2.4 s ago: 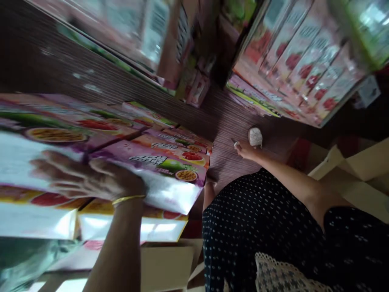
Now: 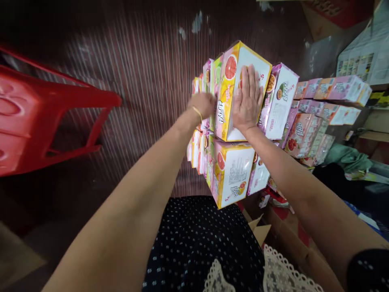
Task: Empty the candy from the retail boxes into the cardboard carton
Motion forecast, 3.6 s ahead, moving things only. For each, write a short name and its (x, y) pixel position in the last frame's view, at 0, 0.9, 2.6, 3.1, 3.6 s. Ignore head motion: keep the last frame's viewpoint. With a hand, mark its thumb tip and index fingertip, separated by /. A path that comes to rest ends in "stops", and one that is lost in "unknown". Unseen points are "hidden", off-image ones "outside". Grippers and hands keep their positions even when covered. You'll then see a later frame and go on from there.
small utility knife: hidden (188, 109) (179, 111) (186, 126) hidden
left hand: (213, 106)/(212, 113) (189, 112)/(188, 117) (180, 115)/(181, 118) (184, 129)/(184, 132) unknown
right hand: (240, 94)/(243, 74) (239, 97)/(243, 75) (243, 104)/(243, 70) (249, 94)/(254, 65) (241, 129)/(243, 105)

